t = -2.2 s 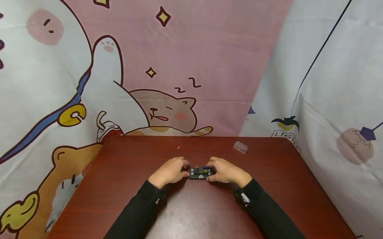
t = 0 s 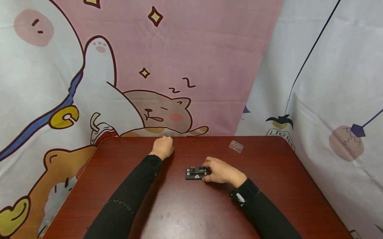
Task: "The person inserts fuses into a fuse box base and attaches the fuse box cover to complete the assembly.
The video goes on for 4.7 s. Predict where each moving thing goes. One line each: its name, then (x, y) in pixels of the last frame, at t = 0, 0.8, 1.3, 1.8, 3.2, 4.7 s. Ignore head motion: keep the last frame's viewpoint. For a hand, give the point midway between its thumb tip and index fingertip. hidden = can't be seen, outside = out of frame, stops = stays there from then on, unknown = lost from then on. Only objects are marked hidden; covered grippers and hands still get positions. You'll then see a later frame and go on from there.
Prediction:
small red fuse: (174, 149) (176, 151) (186, 156) (192, 165) hidden hidden
left hand: (170, 149) (174, 152) (185, 157) (191, 165) (193, 172) (192, 174)

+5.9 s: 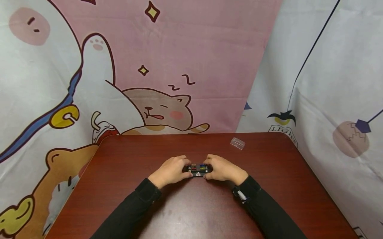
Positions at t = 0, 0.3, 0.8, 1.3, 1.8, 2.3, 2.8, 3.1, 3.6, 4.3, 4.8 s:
clear plastic fuse box cover: (238, 143) (238, 143) (238, 143) (238, 143) (238, 143) (237, 142) (238, 143) (238, 143) (238, 143) (223, 147) (208, 156)
right hand: (203, 174) (203, 174) (203, 174) (203, 174) (208, 167) (235, 142) (240, 144) (241, 145) (241, 145) (227, 151) (212, 158)

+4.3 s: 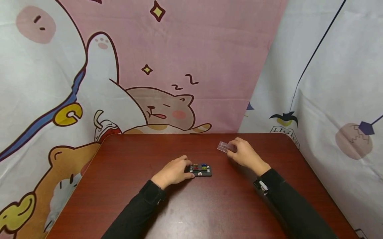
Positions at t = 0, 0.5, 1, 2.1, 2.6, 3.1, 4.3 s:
clear plastic fuse box cover: (225, 147) (210, 155) (205, 159) (199, 165) stops
right hand: (229, 151) (214, 158) (208, 162) (201, 168) stops

